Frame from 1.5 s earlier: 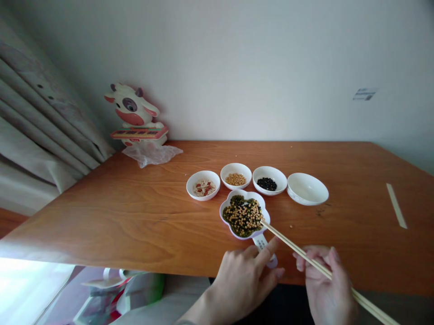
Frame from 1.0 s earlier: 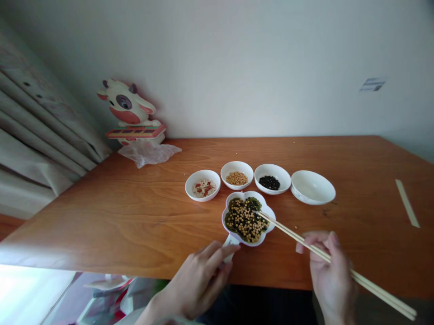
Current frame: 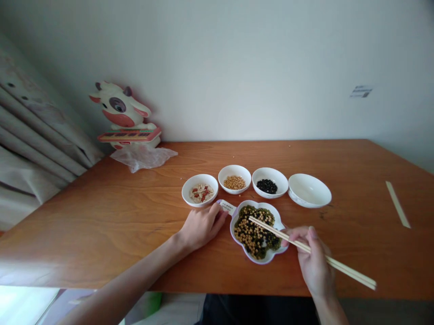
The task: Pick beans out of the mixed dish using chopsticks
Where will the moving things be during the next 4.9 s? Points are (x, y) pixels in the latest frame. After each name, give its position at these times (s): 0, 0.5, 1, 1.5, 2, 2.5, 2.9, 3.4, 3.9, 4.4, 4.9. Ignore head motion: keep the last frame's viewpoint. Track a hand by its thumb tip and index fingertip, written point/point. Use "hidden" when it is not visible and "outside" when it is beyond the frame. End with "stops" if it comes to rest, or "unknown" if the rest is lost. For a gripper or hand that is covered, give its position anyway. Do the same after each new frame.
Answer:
pair of wooden chopsticks: (305, 248) (305, 242) (309, 191) (302, 211) (293, 211) (291, 209) (286, 209) (282, 210) (290, 211) (289, 210) (287, 209)
purple flower-shaped dish of mixed beans: (258, 231) (258, 231) (256, 230) (255, 225) (255, 225) (255, 225) (255, 225) (255, 225) (255, 225) (254, 223) (251, 220)
left hand: (224, 213)/(220, 217) (233, 237)/(236, 205) (238, 247)/(238, 204) (235, 239)/(235, 204) (233, 238)/(235, 203) (231, 236)/(233, 202) (231, 238)/(235, 205) (233, 236)/(236, 203) (233, 236)/(236, 204) (233, 236)/(234, 205) (231, 234)/(231, 204)
right hand: (312, 232)/(291, 241) (309, 227)/(290, 238) (318, 166)/(294, 194) (298, 188)/(286, 221) (293, 191)/(275, 221) (295, 191)/(273, 217) (288, 190)/(269, 216) (280, 191)/(264, 216) (294, 194)/(272, 217) (292, 192)/(270, 216) (291, 189)/(269, 215)

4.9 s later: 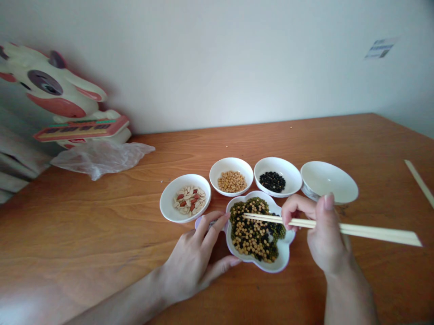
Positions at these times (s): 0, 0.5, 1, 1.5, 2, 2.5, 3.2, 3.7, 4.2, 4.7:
pair of wooden chopsticks: (320, 226) (319, 225) (323, 226) (319, 220) (306, 206) (302, 205) (331, 227) (319, 225) (321, 225) (335, 229)
left hand: (234, 257)/(231, 214) (227, 258)/(237, 233) (230, 264)/(229, 250) (239, 267)/(234, 227) (244, 265)/(235, 219) (243, 263)/(235, 228) (238, 260)/(235, 240) stops
right hand: (327, 197)/(288, 231) (325, 197)/(287, 228) (331, 198)/(290, 229) (332, 188)/(288, 220) (321, 179)/(295, 206) (315, 177)/(290, 206) (346, 198)/(294, 225) (332, 201)/(285, 223) (333, 199)/(287, 223) (375, 208)/(294, 220)

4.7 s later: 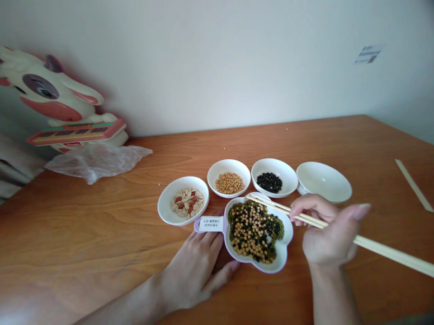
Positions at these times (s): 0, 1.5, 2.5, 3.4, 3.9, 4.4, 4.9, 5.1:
pair of wooden chopsticks: (329, 227) (324, 232) (322, 230) (324, 230) (321, 227) stops
right hand: (365, 206)/(291, 219) (330, 207)/(288, 230) (330, 205)/(287, 227) (332, 205)/(285, 227) (332, 205)/(286, 226) (323, 201)/(286, 225) stops

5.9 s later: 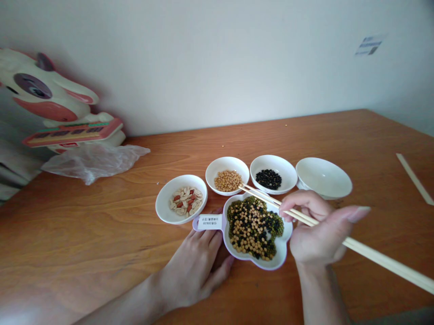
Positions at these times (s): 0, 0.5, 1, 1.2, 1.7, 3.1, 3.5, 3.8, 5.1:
pair of wooden chopsticks: (324, 229) (312, 225) (308, 224) (297, 224) (294, 223) (292, 222) (300, 223) (293, 222) (316, 219)
right hand: (359, 207)/(280, 214) (332, 200)/(273, 212) (323, 199)/(273, 225) (303, 198)/(267, 226) (296, 198)/(264, 225) (288, 194)/(262, 223) (302, 197)/(268, 225) (294, 195)/(264, 224) (338, 191)/(276, 207)

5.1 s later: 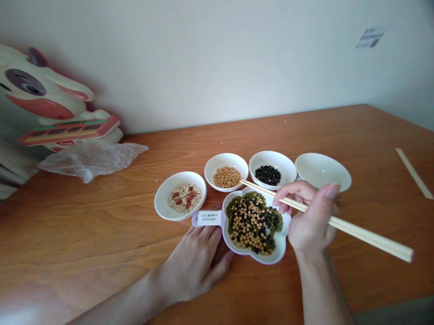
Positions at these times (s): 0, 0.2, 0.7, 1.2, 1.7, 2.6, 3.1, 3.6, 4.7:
pair of wooden chopsticks: (315, 213) (316, 214) (302, 216) (295, 214) (297, 216) (297, 218) (297, 217) (321, 224) (319, 219)
right hand: (337, 184)/(275, 202) (339, 187)/(277, 204) (310, 190)/(270, 217) (295, 189)/(265, 216) (302, 191)/(267, 219) (298, 192)/(267, 220) (296, 191)/(266, 220) (352, 200)/(277, 213) (339, 190)/(275, 208)

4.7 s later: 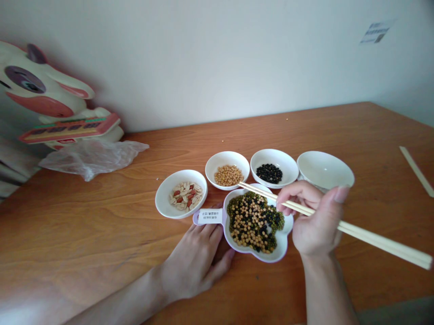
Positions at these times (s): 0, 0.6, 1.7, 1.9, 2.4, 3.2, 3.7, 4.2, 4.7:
pair of wooden chopsticks: (322, 218) (316, 214) (307, 218) (303, 219) (298, 219) (321, 213) stops
right hand: (344, 187)/(277, 206) (330, 179)/(286, 223) (308, 182)/(283, 232) (302, 184)/(282, 233) (294, 186)/(279, 234) (355, 180)/(283, 207) (341, 179)/(279, 201) (341, 180)/(279, 202) (362, 177)/(288, 218)

